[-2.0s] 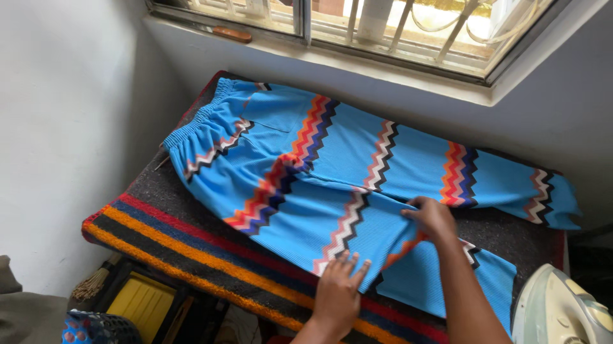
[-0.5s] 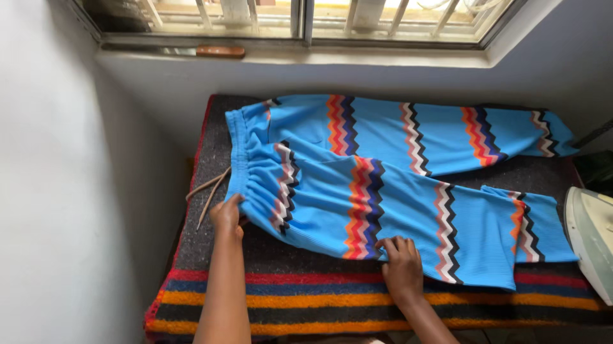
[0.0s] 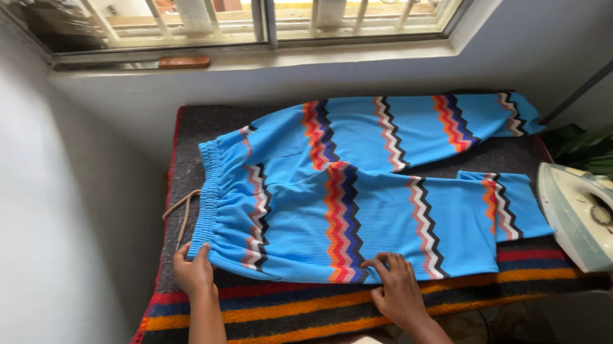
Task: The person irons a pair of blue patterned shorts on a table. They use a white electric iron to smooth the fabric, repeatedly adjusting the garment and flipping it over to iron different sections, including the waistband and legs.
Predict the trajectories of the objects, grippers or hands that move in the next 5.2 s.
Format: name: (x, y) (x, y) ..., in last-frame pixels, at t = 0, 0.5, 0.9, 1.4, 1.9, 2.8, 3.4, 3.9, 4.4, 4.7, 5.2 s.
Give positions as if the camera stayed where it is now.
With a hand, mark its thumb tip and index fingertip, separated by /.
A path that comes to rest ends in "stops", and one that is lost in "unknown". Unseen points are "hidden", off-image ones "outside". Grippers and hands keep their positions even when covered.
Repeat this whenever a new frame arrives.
blue zigzag-patterned trousers: (343, 169) (357, 159) (362, 158) (336, 153) (377, 160) (355, 169) (348, 157) (343, 159) (335, 166) (332, 164) (330, 161)
white electric iron: (579, 215) (579, 215) (579, 215) (579, 215) (579, 215) (508, 214) (374, 221) (326, 208) (285, 209) (304, 226) (305, 230)
left hand: (207, 245)/(192, 244) (334, 176)/(332, 173) (399, 165)/(397, 163) (348, 154)/(343, 133) (431, 176)/(419, 153) (337, 204)/(334, 191) (336, 165)/(336, 161) (270, 143)/(264, 139) (216, 209)/(192, 211) (215, 214)/(191, 212) (208, 246)/(192, 236)
right hand: (380, 286)/(366, 263) (450, 203)/(449, 191) (430, 156)/(420, 163) (446, 134)/(449, 129) (529, 171)/(529, 159) (512, 210)/(525, 200) (361, 228)/(369, 208) (320, 214)/(320, 197) (276, 215)/(280, 195) (301, 236)/(299, 215) (310, 242)/(300, 219)

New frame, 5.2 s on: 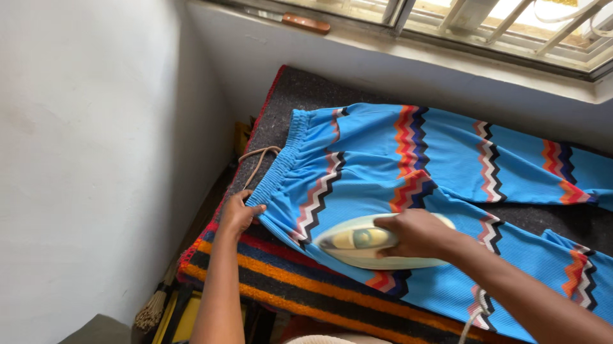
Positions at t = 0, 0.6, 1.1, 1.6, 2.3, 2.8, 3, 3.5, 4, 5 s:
blue zigzag-patterned trousers: (423, 182) (427, 184) (420, 180) (428, 182) (419, 174) (415, 170) (419, 171) (430, 181) (435, 186) (418, 180)
white electric iron: (378, 242) (375, 251) (326, 251) (411, 240) (357, 207) (333, 197) (333, 198) (399, 237) (459, 255) (472, 227)
left hand: (267, 209)/(256, 194) (272, 208)/(263, 196) (264, 220)/(260, 210) (271, 220)/(258, 193) (290, 155)/(272, 154) (272, 165)/(261, 168) (270, 170)/(257, 170) (277, 173)/(256, 160) (370, 187)/(366, 175) (355, 188)/(351, 181)
right hand: (376, 255)/(372, 227) (361, 251)/(376, 230) (316, 262)/(329, 240) (402, 235)/(420, 222) (340, 211)/(358, 199) (321, 202)/(334, 186) (321, 201)/(335, 184) (394, 239)/(408, 218) (439, 244)/(459, 242) (464, 216)/(482, 214)

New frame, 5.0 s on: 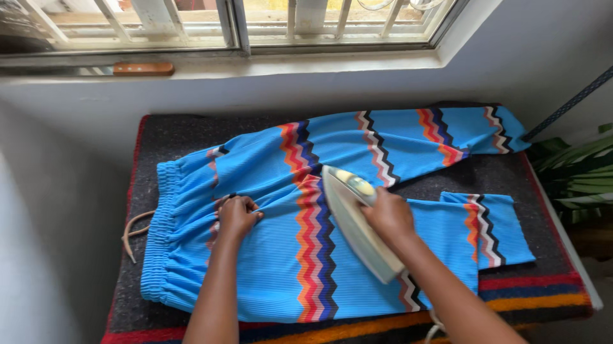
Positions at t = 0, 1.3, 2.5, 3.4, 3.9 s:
blue zigzag-patterned trousers: (314, 183) (320, 211) (313, 215) (297, 192) (307, 198)
white electric iron: (361, 220) (347, 174) (314, 176) (246, 146) (230, 169)
left hand: (262, 216)/(255, 210) (319, 242)/(314, 224) (233, 208)/(230, 225) (190, 150)/(183, 141) (161, 163)/(146, 158)
right hand: (358, 205)/(374, 195) (343, 182)/(345, 162) (304, 179)/(305, 159) (227, 140)/(253, 133) (218, 174)/(232, 156)

